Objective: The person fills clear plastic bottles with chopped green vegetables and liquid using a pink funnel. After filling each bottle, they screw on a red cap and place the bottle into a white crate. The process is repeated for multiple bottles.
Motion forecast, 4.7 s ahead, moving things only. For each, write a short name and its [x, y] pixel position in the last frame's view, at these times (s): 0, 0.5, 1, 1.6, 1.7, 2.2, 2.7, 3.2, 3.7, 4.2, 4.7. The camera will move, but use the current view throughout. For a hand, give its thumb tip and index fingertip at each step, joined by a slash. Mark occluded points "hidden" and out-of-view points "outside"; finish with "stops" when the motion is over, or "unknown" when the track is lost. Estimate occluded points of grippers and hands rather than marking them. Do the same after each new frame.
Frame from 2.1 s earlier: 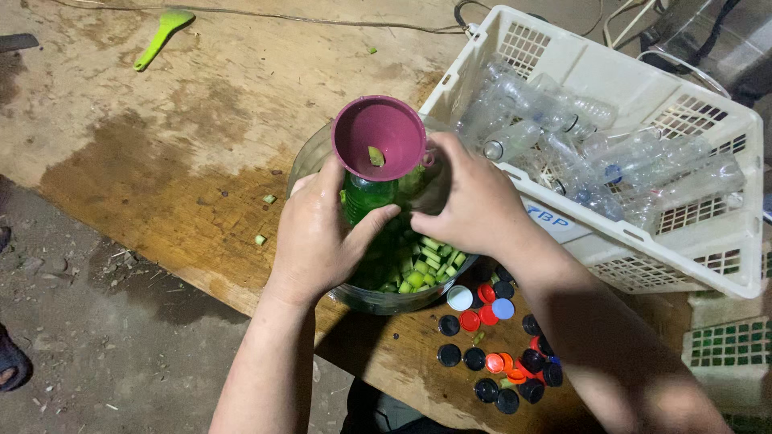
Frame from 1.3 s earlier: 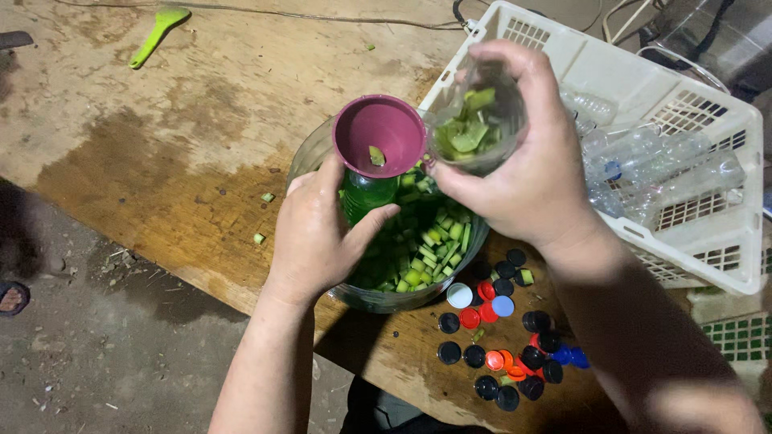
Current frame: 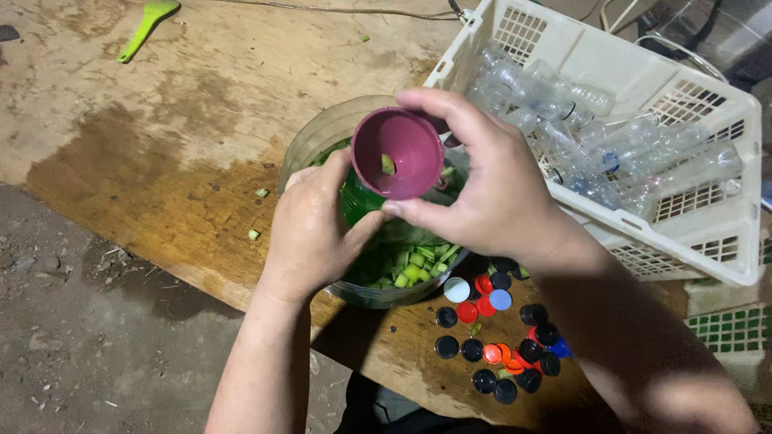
pink funnel: [397, 153] [432, 174] [425, 157] [420, 156] [418, 154] [415, 164] stops
clear plastic bottle with red neck ring: [362, 200] [369, 191] [367, 187] [365, 182] [364, 179] [367, 173] [622, 278] [565, 302] [557, 296] [580, 302] [616, 344]
red bottle cap: [484, 283] [484, 283] [484, 283] [484, 283] [484, 283] [484, 283] hidden hidden hidden hidden [708, 351]
left hand: [389, 214]/[366, 151] [393, 216]/[368, 154] [392, 210]/[365, 149] [391, 205]/[359, 146] [392, 202]/[357, 144] [391, 197]/[350, 117] [634, 327]/[635, 229] [577, 333]/[582, 269] [566, 327]/[571, 263] [587, 334]/[596, 268] [616, 369]/[634, 307]
right hand: [393, 206]/[402, 97] [412, 209]/[441, 184] [407, 183]/[442, 167] [411, 191]/[436, 139] [412, 191]/[434, 135] [465, 184]/[503, 138] [574, 286]/[604, 257] [508, 329]/[512, 294] [484, 296]/[486, 269] [563, 302]/[565, 280] [636, 347]/[672, 339]

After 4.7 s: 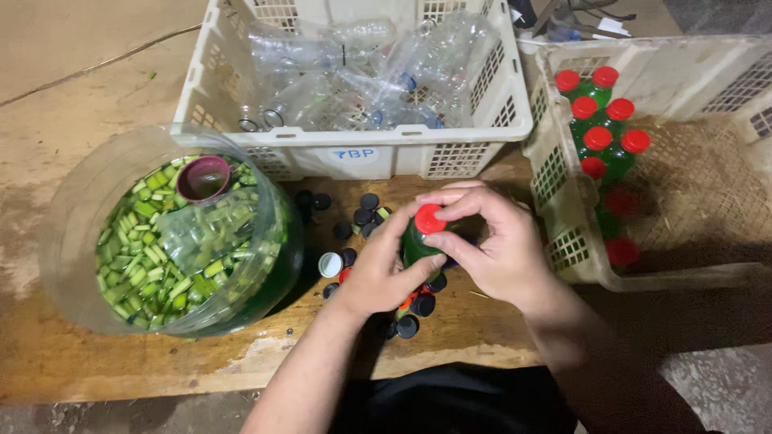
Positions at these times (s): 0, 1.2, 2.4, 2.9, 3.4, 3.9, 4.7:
clear plastic bottle with red neck ring: [422, 244] [452, 257] [716, 167] [668, 176] [628, 192] [626, 190] [642, 187]
red bottle cap: [429, 218] [467, 242] [770, 138] [697, 148] [643, 175] [640, 176] [656, 171]
left hand: [441, 263]/[433, 203] [471, 281]/[477, 241] [682, 205]/[720, 123] [654, 173]/[680, 134] [619, 187]/[620, 173] [626, 184]/[629, 167] [630, 199]/[638, 160]
right hand: [431, 238]/[443, 217] [459, 266]/[471, 240] [704, 165]/[753, 139] [663, 167]/[676, 142] [626, 189]/[626, 173] [618, 201]/[629, 171] [648, 185]/[679, 146]

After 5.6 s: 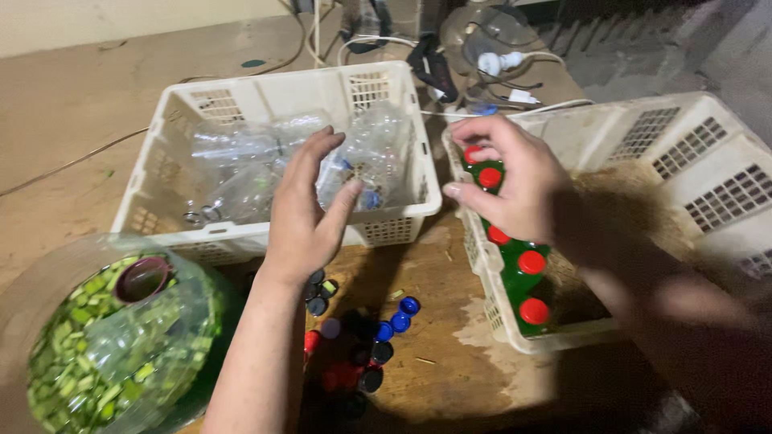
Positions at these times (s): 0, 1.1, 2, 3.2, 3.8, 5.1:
clear plastic bottle with red neck ring: hidden hidden hidden [368, 139] [300, 144] [8, 303]
left hand: [356, 185]/[339, 139] [348, 202]/[332, 178] [346, 193]/[317, 188] [365, 176]/[337, 134] [330, 140]/[298, 118] [58, 297]/outside
right hand: [450, 188]/[457, 132] [378, 184]/[383, 180] [396, 210]/[388, 201] [400, 89]/[381, 102] [342, 171]/[331, 153] [135, 271]/[121, 243]

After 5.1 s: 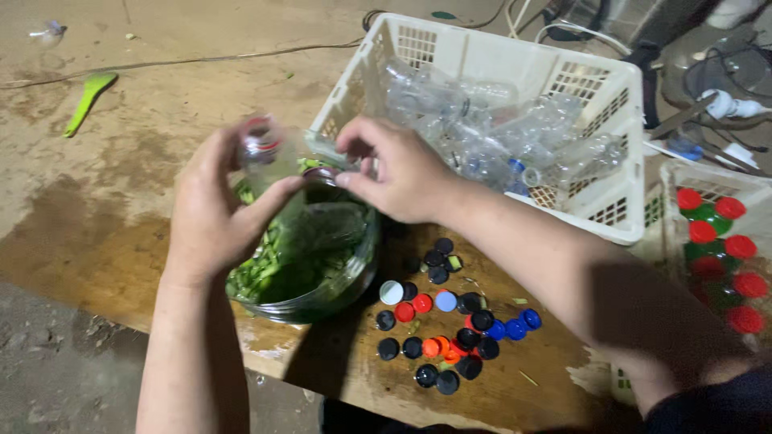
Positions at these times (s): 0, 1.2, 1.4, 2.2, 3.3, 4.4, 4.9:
pink funnel: [326, 181] [286, 151] [280, 140] [262, 148] [243, 144] [200, 131] [248, 138]
clear plastic scoop cup: [323, 229] [323, 229] [323, 229] [323, 229] [318, 236] [303, 205] [288, 126]
clear plastic bottle with red neck ring: [268, 169] [229, 182] [230, 182] [238, 200] [226, 197] [213, 189] [229, 196]
left hand: [302, 181]/[262, 119] [261, 188]/[217, 162] [261, 187]/[215, 150] [276, 206]/[235, 148] [260, 198]/[217, 167] [244, 188]/[203, 160] [257, 205]/[217, 155]
right hand: [348, 182]/[347, 151] [301, 155]/[292, 141] [299, 138]/[300, 136] [260, 131]/[281, 123] [341, 253]/[316, 223] [312, 245]/[283, 179] [290, 176]/[256, 82]

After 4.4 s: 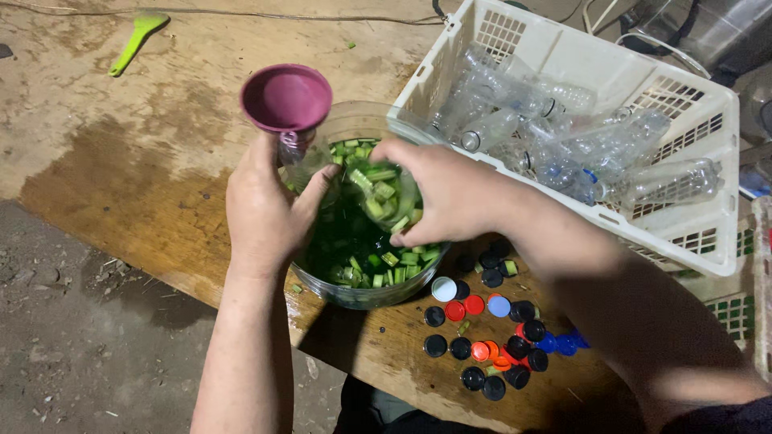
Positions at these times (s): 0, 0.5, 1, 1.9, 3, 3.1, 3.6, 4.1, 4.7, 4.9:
pink funnel: [286, 100] [336, 115] [341, 131] [334, 140] [333, 141] [332, 141] [332, 141] [330, 141] [324, 127] [321, 119]
clear plastic scoop cup: [386, 195] [399, 110] [386, 85] [378, 85] [374, 65] [373, 64] [373, 60] [375, 57] [415, 121] [395, 149]
clear plastic bottle with red neck ring: [302, 166] [321, 177] [330, 189] [330, 194] [330, 194] [330, 194] [328, 194] [328, 194] [329, 184] [328, 178]
left hand: [332, 169]/[297, 133] [345, 190]/[319, 131] [352, 201]/[328, 137] [349, 204]/[323, 128] [349, 205]/[324, 130] [349, 206]/[321, 131] [348, 206]/[324, 132] [349, 207]/[323, 135] [351, 199]/[318, 132] [350, 192]/[318, 128]
right hand: [397, 241]/[375, 166] [397, 166]/[394, 58] [398, 137]/[388, 29] [392, 133]/[377, 23] [406, 107]/outside [403, 100]/outside [401, 92]/outside [402, 91]/outside [390, 158]/[416, 85] [380, 185]/[407, 109]

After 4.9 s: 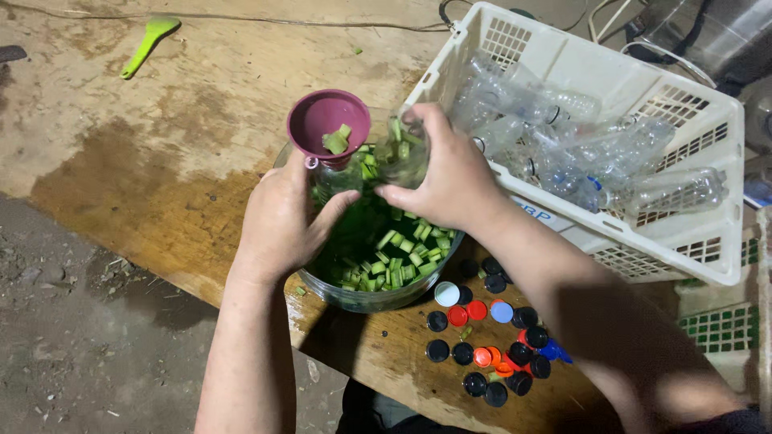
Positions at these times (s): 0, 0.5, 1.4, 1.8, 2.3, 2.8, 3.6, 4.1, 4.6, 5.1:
pink funnel: [328, 124] [326, 117] [310, 101] [312, 101] [339, 127] [350, 144] stops
clear plastic scoop cup: [401, 154] [395, 161] [388, 152] [381, 163] [423, 131] [407, 96] [391, 92] [386, 84] stops
clear plastic bottle with red neck ring: [334, 182] [333, 176] [325, 164] [323, 162] [339, 185] [344, 198] stops
left hand: [355, 196]/[325, 133] [362, 189]/[319, 134] [356, 169]/[308, 115] [355, 167]/[307, 119] [362, 194]/[321, 132] [366, 214]/[334, 143] stops
right hand: [384, 190]/[412, 116] [372, 205]/[403, 127] [361, 189]/[406, 116] [353, 206]/[396, 121] [385, 164]/[433, 95] [398, 129]/[416, 50] [390, 100]/[395, 46] [405, 96]/[390, 38] [407, 91]/[385, 37] [400, 96]/[385, 39]

